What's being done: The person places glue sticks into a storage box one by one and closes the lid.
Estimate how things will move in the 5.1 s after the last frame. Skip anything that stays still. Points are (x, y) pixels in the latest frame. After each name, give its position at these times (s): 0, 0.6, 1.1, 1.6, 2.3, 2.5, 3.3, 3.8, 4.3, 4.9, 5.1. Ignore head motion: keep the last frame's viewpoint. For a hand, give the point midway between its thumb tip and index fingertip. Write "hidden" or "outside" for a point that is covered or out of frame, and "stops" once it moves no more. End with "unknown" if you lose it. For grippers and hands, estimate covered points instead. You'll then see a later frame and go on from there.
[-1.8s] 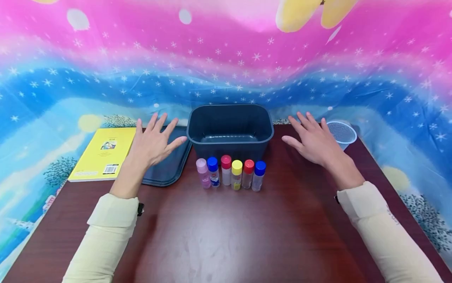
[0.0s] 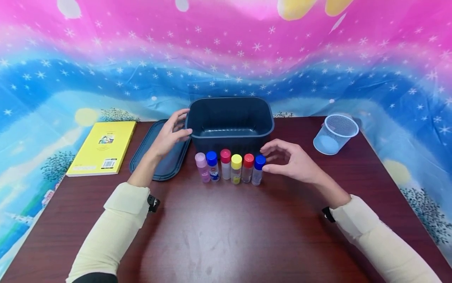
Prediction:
clear glue stick with blue cap: (258, 171) (258, 169) (261, 165) (268, 149) (262, 133) (261, 128) (254, 110) (250, 107) (243, 107) (238, 109) (238, 110)
right hand: (265, 159) (262, 162) (267, 155) (279, 142) (280, 124) (280, 118) (268, 97) (259, 92) (249, 92) (243, 95) (241, 97)

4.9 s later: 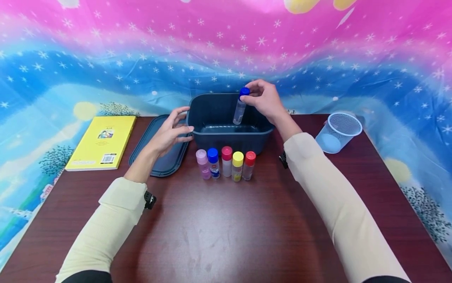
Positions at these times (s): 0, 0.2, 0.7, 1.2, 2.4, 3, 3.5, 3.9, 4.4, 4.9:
clear glue stick with blue cap: (241, 106) (240, 106) (239, 114) stops
right hand: (245, 92) (244, 93) (241, 101) (242, 104) (245, 96) (250, 95) (254, 100) (255, 108) (257, 126) (253, 150)

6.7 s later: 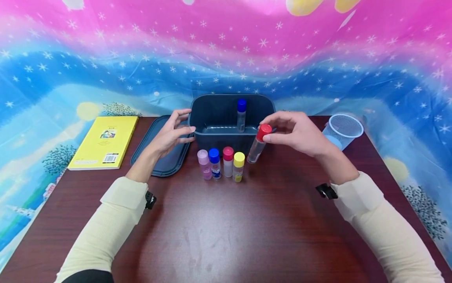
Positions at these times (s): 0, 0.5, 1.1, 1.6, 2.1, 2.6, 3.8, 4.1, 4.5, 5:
clear glue stick with red cap: (259, 144) (259, 125) (257, 116) (253, 108) (250, 110) (246, 112) (243, 120) stops
right hand: (266, 131) (271, 109) (270, 98) (265, 92) (257, 95) (250, 98) (243, 111) (244, 112) (245, 112) (246, 106)

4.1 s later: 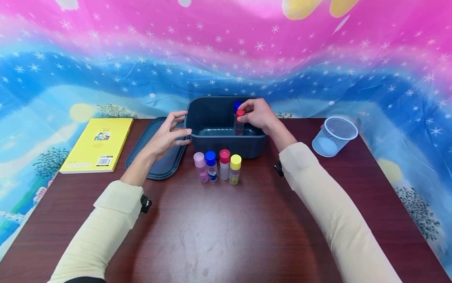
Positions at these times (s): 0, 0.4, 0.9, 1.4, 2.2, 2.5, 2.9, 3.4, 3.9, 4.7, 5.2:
glue stick with yellow cap: (234, 170) (234, 170) (234, 170) (234, 170) (234, 170) (234, 170) (234, 170) (235, 170) (236, 169) (245, 149) (247, 132)
right hand: (240, 114) (241, 114) (242, 108) (244, 107) (245, 126) (241, 136) (239, 149) (236, 161) (236, 162) (248, 135) (254, 115)

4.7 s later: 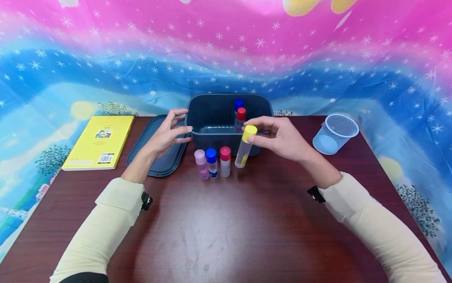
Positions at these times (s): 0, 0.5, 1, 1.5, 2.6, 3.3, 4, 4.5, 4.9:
glue stick with yellow cap: (246, 146) (247, 130) (247, 114) (247, 111) (241, 122) stops
right hand: (249, 132) (254, 113) (257, 97) (253, 96) (242, 116) (243, 123) (242, 120) (246, 116) (242, 120)

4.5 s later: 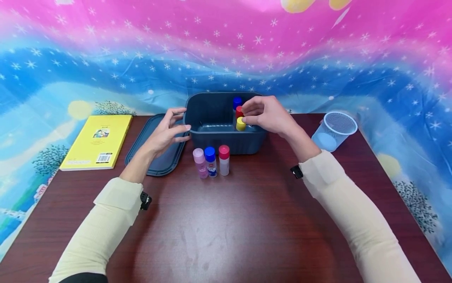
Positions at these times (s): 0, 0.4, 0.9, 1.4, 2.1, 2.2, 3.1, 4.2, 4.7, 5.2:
whitish glue stick with crimson cap: (224, 160) (224, 160) (224, 160) (224, 160) (224, 160) (224, 160) (232, 147) (225, 123) (225, 107) (223, 106)
right hand: (244, 115) (241, 119) (233, 130) (227, 147) (222, 153) (222, 153) (232, 134) (234, 105) (233, 91) (227, 89)

